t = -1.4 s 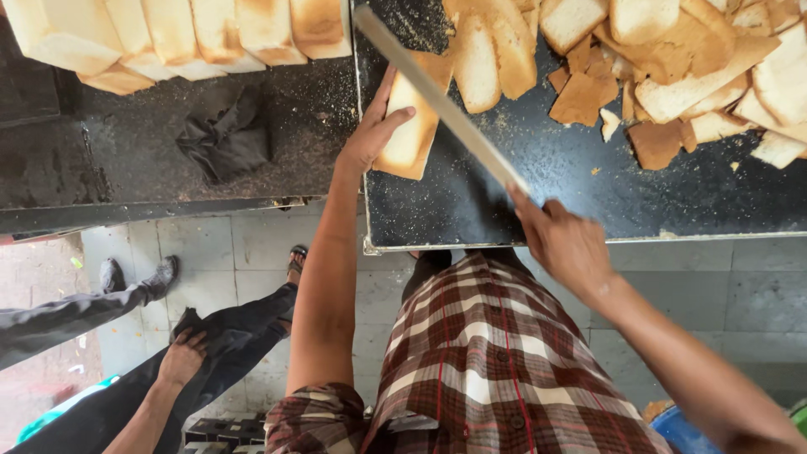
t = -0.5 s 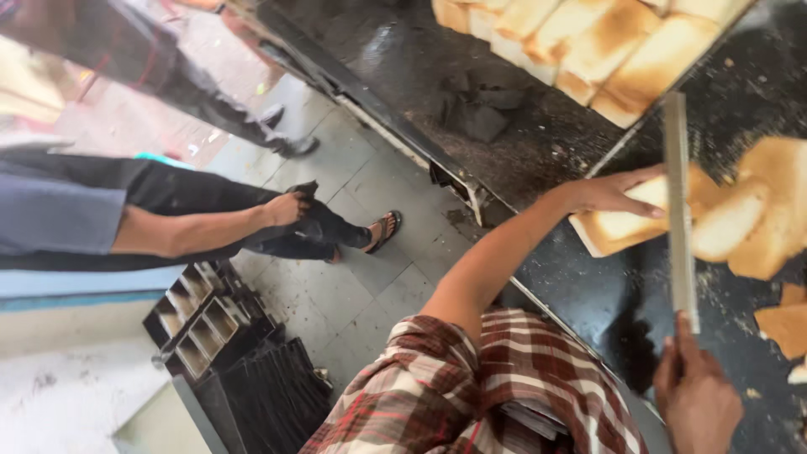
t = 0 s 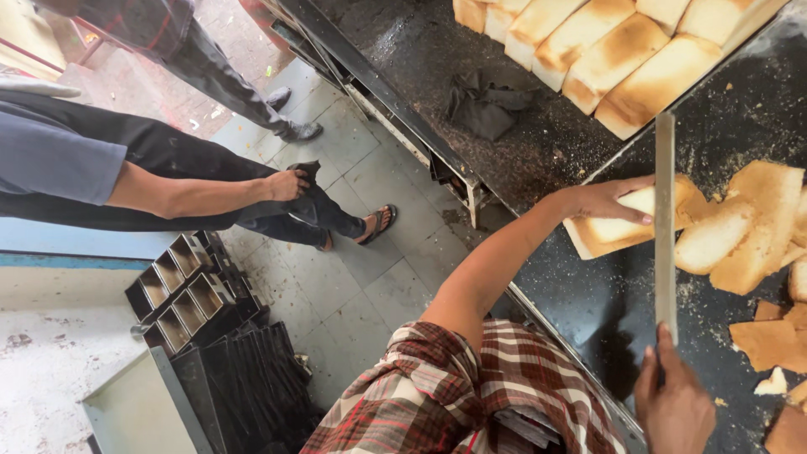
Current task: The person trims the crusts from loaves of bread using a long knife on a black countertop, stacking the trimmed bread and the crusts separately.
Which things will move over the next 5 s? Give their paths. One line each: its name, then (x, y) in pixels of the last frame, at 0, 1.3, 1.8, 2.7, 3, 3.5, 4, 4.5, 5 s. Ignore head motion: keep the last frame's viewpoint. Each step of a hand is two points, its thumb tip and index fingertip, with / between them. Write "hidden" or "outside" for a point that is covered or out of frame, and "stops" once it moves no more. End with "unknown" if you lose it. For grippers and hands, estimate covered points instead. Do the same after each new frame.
long knife with blue handle: (664, 250) (701, 201) (709, 233) (679, 242) (706, 210) (672, 258) (686, 237) (664, 242) (702, 244)
pale trimmed bread loaf: (624, 218) (629, 206) (619, 218) (608, 209) (613, 210) (615, 217) (621, 220) (606, 208) (619, 216)
left hand: (653, 226)/(666, 176) (642, 219)/(669, 171) (679, 243)/(689, 179) (654, 248)/(664, 187) (641, 246)/(659, 184) (619, 266)/(660, 210) (663, 276)/(658, 205) (643, 266)/(635, 193) (662, 269)/(650, 201)
right hand: (652, 348)/(666, 324) (692, 282)/(709, 267) (685, 345)/(705, 321) (663, 346)/(678, 320) (697, 287)/(712, 271) (670, 363)/(686, 335) (671, 336)/(688, 313) (655, 344)/(671, 317) (679, 312)/(697, 291)

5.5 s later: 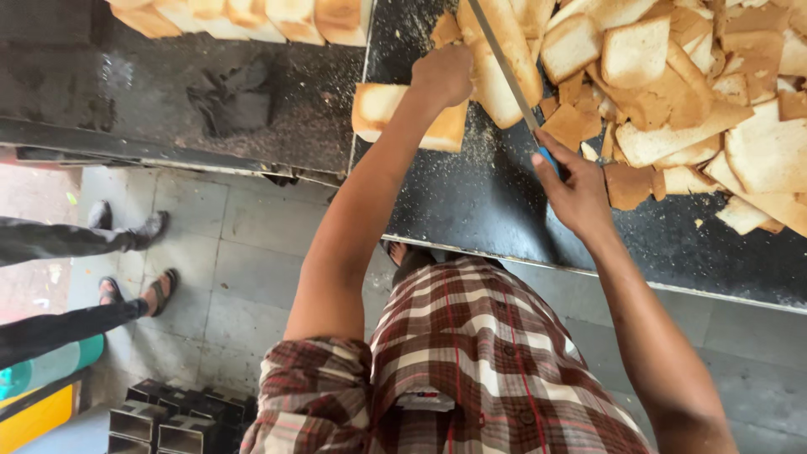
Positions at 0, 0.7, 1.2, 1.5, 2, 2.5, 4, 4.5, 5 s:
long knife with blue handle: (507, 73) (520, 92) (509, 101) (466, 153) (446, 161) (449, 75) (477, 62) (431, 92) (412, 68)
pale trimmed bread loaf: (409, 117) (437, 122) (440, 127) (443, 122) (448, 125) (453, 126) (429, 123) (410, 118) (405, 115)
left hand: (470, 93)/(460, 72) (409, 160)/(385, 92) (426, 109)/(443, 64) (419, 143)/(414, 106) (443, 171)/(425, 105) (447, 170)/(433, 101) (427, 158)/(410, 91) (416, 93)/(406, 62) (405, 86)/(395, 57)
right hand: (536, 162)/(540, 135) (546, 194)/(555, 164) (540, 216)/(549, 186) (519, 257)/(518, 225) (493, 258)/(489, 222) (472, 167)/(476, 137) (499, 142)/(506, 119) (475, 200)/(477, 172) (453, 155)/(455, 129)

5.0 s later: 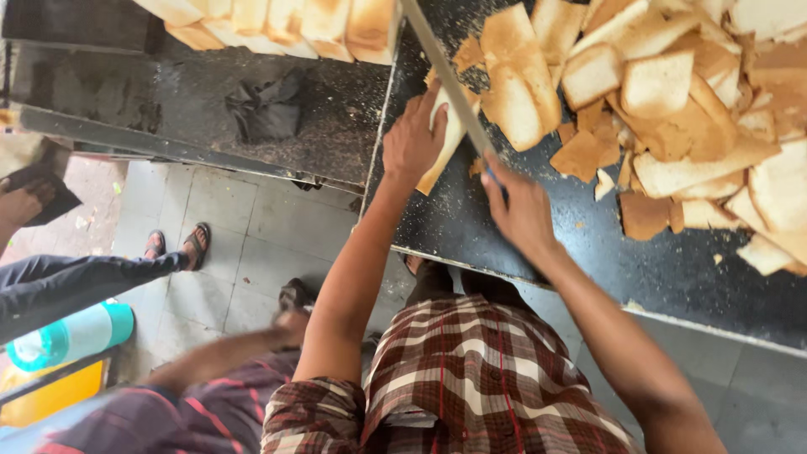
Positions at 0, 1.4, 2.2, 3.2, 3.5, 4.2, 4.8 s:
long knife with blue handle: (451, 91) (509, 77) (546, 95) (711, 122) (691, 98) (501, 140) (570, 88)
pale trimmed bread loaf: (441, 136) (440, 144) (440, 144) (440, 144) (440, 144) (384, 203) (334, 105)
pile of bread crusts: (687, 113) (687, 113) (687, 113) outside (790, 124) (695, 123) (695, 123)
left hand: (442, 107)/(434, 78) (469, 96)/(466, 85) (483, 70)/(476, 63) (649, 96)/(662, 38) (592, 114)/(624, 60) (331, 183)/(368, 158) (342, 109)/(287, 66)
right hand: (487, 179)/(490, 152) (532, 190)/(541, 163) (549, 202)/(560, 175) (657, 256)/(680, 232) (642, 239)/(666, 214) (547, 245)/(561, 218) (577, 216)/(596, 198)

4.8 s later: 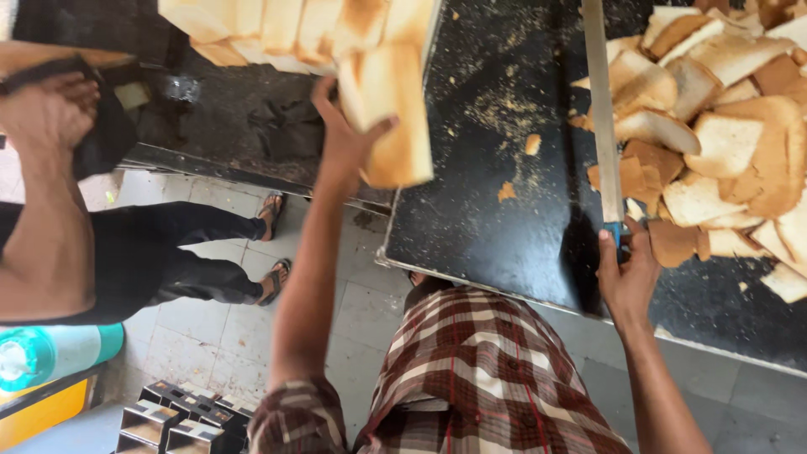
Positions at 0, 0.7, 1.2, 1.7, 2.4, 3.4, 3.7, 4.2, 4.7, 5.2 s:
long knife with blue handle: (601, 113) (691, 128) (696, 117) (774, 105) outside outside outside outside outside outside
pale trimmed bread loaf: (387, 113) outside stops
brown crusted bread loaf: hidden hidden outside outside outside outside outside outside outside (664, 40)
pile of bread crusts: (712, 139) (712, 139) (712, 139) outside outside outside outside outside outside outside
left hand: (389, 120)/(341, 81) (476, 162)/(474, 117) (545, 221)/(551, 164) (629, 152)/(604, 102) (607, 183)/(616, 89) (788, 162)/(780, 95) outside outside outside (675, 59)/(653, 58)
right hand: (606, 234)/(625, 218) (618, 255)/(647, 246) (649, 254)/(681, 247) (695, 258)/(733, 250) (768, 295)/outside outside outside outside outside outside

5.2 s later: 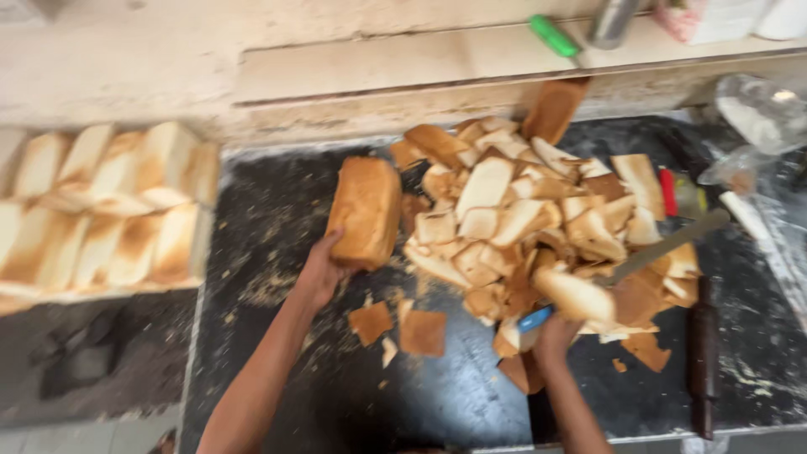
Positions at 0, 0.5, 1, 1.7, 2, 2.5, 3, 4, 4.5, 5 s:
long knife with blue handle: (630, 265) (587, 274) (523, 305) (267, 285) (250, 290) (307, 313) (302, 282) (283, 296) (258, 296) (257, 294)
brown crusted bread loaf: (366, 211) (287, 313) (288, 316) (288, 316) (288, 316) (288, 316) (288, 316) (296, 302) (290, 318) (285, 308)
pile of bread crusts: (536, 233) (301, 305) stops
left hand: (341, 229)/(347, 228) (312, 377)/(265, 341) (465, 341)/(448, 299) (271, 338)/(244, 312) (261, 331)/(237, 308) (261, 331)/(242, 307) (131, 354)/(35, 332) (277, 342)/(269, 305) (280, 344)/(267, 308) (281, 333)/(264, 299)
right hand: (563, 298)/(566, 288) (549, 283)/(552, 282) (484, 363)/(477, 354) (301, 383)/(305, 355) (276, 385)/(290, 345) (326, 386)/(338, 353) (332, 358)/(340, 324) (303, 384)/(315, 347) (289, 382)/(300, 345) (298, 360)/(305, 328)

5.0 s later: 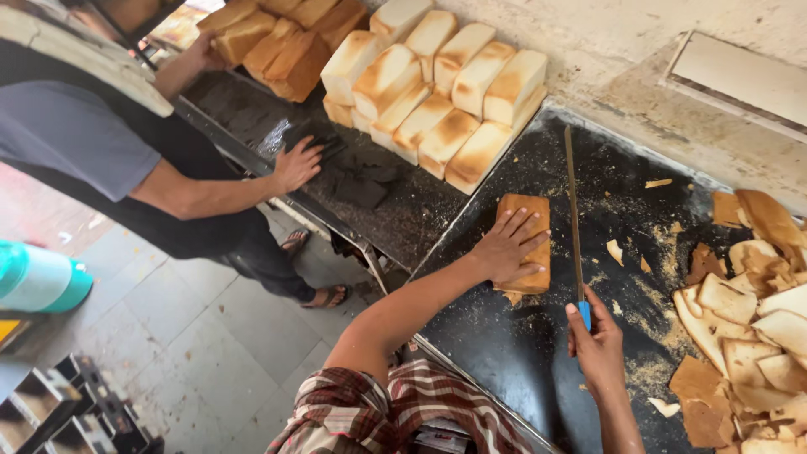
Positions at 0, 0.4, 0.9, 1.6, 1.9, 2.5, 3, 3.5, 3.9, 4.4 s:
long knife with blue handle: (575, 230) (573, 212) (544, 264) (551, 245) (545, 253) (535, 250) (533, 256) (529, 269) (526, 278) (522, 296)
brown crusted bread loaf: (522, 243) (511, 240) (504, 239) (498, 241) (495, 242) (497, 235) (507, 234) (501, 236) stops
left hand: (542, 268)/(546, 231) (539, 247)/(536, 213) (536, 229)/(534, 198) (535, 229)/(540, 202) (531, 227)/(539, 201) (529, 218)/(532, 190) (529, 211)/(528, 184) (544, 235)/(532, 198) (533, 232)/(532, 201) (528, 232)/(530, 202)
right hand: (568, 308)/(581, 286) (558, 312)/(574, 288) (536, 313)/(552, 289) (536, 323)/(552, 298) (533, 345)/(551, 315) (522, 337)/(539, 308) (526, 327)/(538, 301) (523, 327)/(534, 302) (525, 334)/(532, 311) (520, 366)/(531, 340)

